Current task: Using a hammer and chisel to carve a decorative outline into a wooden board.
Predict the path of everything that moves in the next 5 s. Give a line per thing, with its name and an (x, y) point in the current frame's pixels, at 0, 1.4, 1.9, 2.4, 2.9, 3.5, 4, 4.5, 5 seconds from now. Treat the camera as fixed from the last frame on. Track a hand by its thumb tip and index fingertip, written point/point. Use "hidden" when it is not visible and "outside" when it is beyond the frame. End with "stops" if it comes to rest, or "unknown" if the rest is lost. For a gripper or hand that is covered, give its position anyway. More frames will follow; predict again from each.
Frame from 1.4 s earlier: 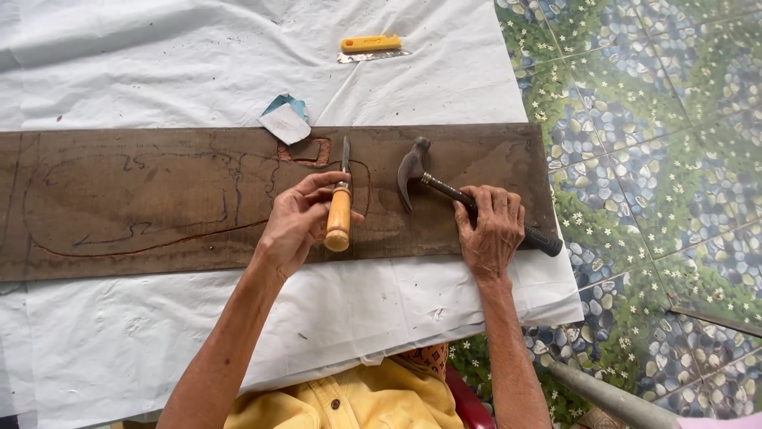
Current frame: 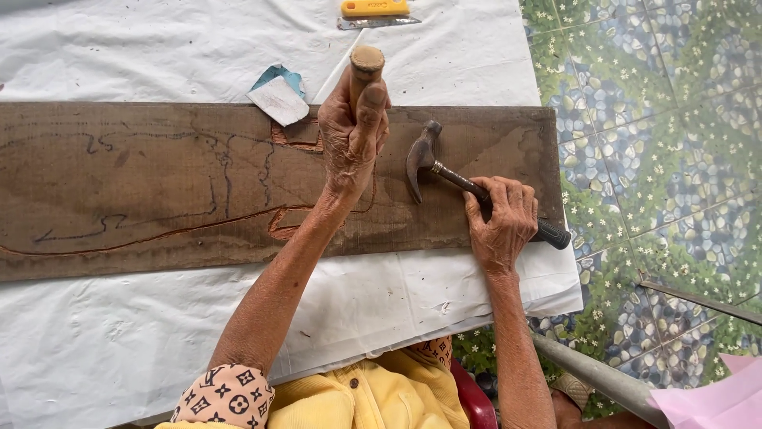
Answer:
wooden-handled chisel: (363, 101) (388, 107) (402, 115) (394, 108) (397, 108) (397, 95) (401, 91) (400, 93) (342, 103)
claw hammer with black grip: (476, 191) (481, 194) (678, 49) (492, 100) (603, 100) (551, 93) (516, 88) (519, 128) (522, 164)
left hand: (379, 91)/(386, 63) (419, 108)/(420, 87) (423, 122)/(419, 116) (420, 106)/(417, 103) (418, 112)/(416, 113) (419, 97)/(418, 95) (421, 93)/(427, 82) (423, 97)/(426, 77) (348, 85)/(355, 44)
right hand: (468, 189)/(474, 183) (471, 193)/(484, 190) (657, 63)/(679, 12) (496, 123)/(491, 85) (562, 49)/(575, 124) (533, 65)/(538, 84) (500, 90)/(484, 76) (517, 81)/(513, 54) (517, 166)/(501, 149)

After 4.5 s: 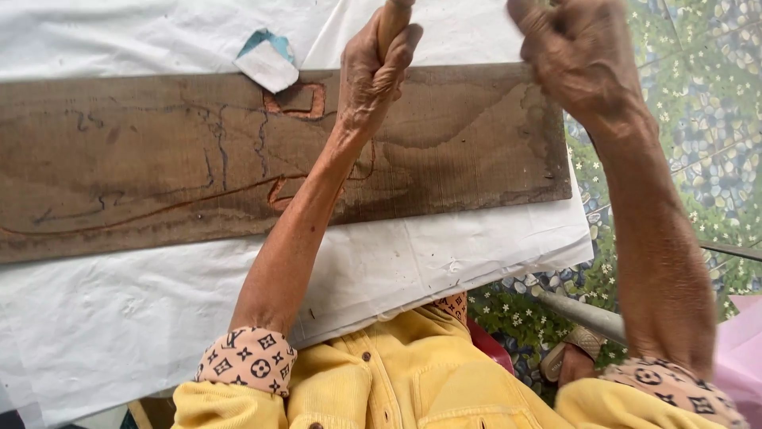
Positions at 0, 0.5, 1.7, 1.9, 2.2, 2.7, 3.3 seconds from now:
wooden-handled chisel: (389, 38) (329, 49) (327, 32) (323, 30) (325, 26) (335, 31) (335, 32)
claw hammer with black grip: (517, 60) (523, 100) (482, 146) (482, 142) (472, 145) (467, 156) (466, 156)
left hand: (413, 38)/(415, 18) (333, 27)/outside (330, 13)/outside (328, 12)/outside (332, 6)/outside (351, 8)/outside (351, 8)/outside
right hand: (512, 1)/outside (517, 100)/(500, 88) (473, 149)/(461, 139) (476, 142)/(461, 141) (465, 152)/(454, 144) (459, 160)/(455, 145) (459, 159)/(455, 146)

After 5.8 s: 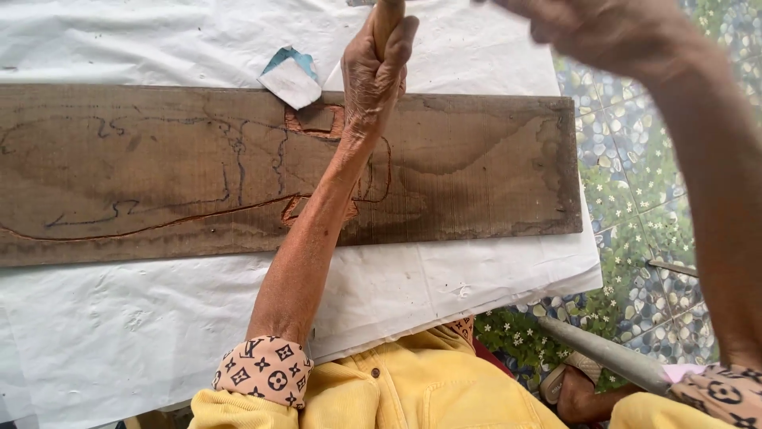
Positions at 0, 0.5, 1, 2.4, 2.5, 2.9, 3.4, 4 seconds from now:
wooden-handled chisel: (383, 38) (378, 34) (387, 32) (404, 32) (397, 40) (305, 81) (318, 100) (352, 79)
claw hammer with black grip: hidden hidden outside (523, 20) (514, 37) (509, 135) (500, 161) (500, 162)
left hand: (406, 36)/(402, 6) (401, 26)/outside (411, 32)/(411, 17) (429, 40)/(424, 44) (419, 46)/(413, 54) (308, 61)/(335, 62) (314, 66)/(334, 44) (370, 57)/(379, 46)

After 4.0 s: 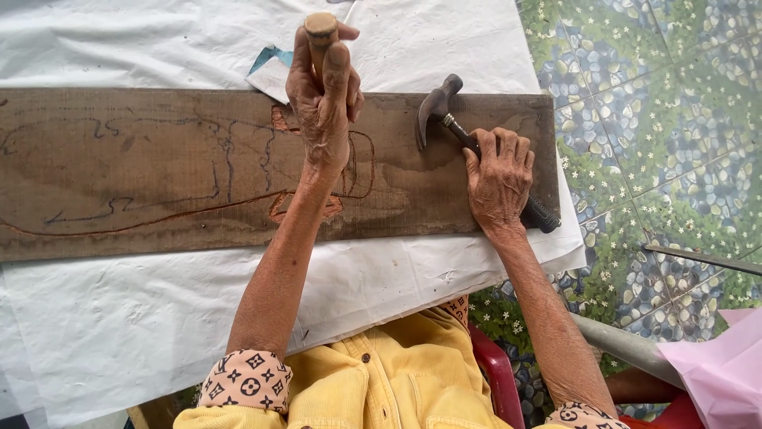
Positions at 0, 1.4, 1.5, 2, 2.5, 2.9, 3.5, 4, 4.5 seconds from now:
wooden-handled chisel: (326, 77) (380, 78) (392, 80) (392, 68) (391, 68) (303, 82) (323, 114) (339, 110) (346, 113)
claw hammer with black grip: (481, 153) (535, 94) (598, 26) (577, 49) (499, 92) (501, 160) (495, 163) stops
left hand: (340, 56)/(349, 46) (412, 67)/(403, 58) (425, 71)/(413, 66) (426, 63)/(409, 72) (419, 65)/(411, 64) (309, 72)/(325, 91) (295, 81)/(331, 69) (318, 74)/(361, 69) (333, 73)/(370, 76)
right hand: (467, 146)/(478, 137) (527, 95)/(531, 90) (581, 43)/(582, 24) (539, 48)/(543, 13) (482, 94)/(477, 67) (489, 153)/(494, 139) (481, 154)/(490, 145) stops

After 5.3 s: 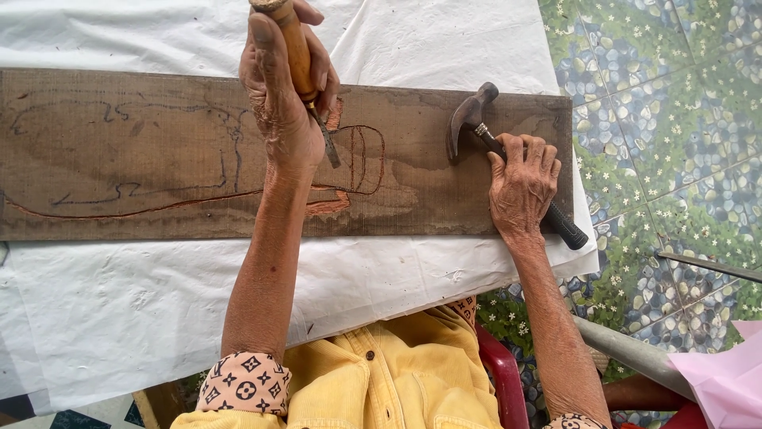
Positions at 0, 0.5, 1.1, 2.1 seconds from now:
wooden-handled chisel: (304, 86) (300, 84) (264, 84) (35, 138)
left hand: (261, 39)/(316, 31) (253, 37)/(312, 28) (189, 22)/(264, 19) outside

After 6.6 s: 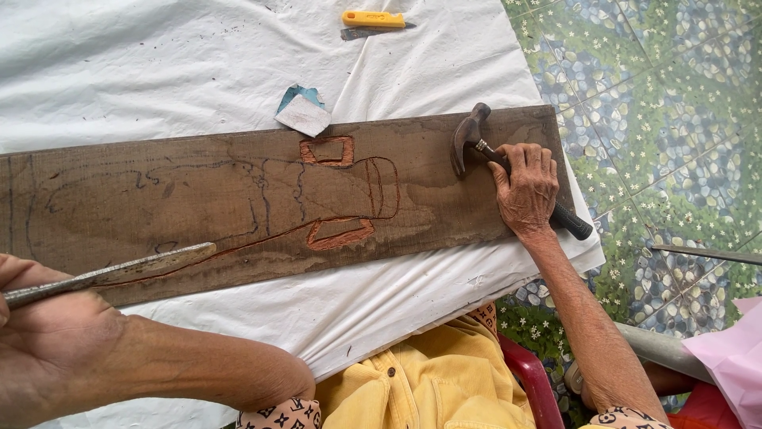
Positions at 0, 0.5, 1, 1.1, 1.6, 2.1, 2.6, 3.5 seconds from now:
wooden-handled chisel: hidden hidden hidden (106, 203) (361, 128) (368, 126) (375, 128) (375, 122)

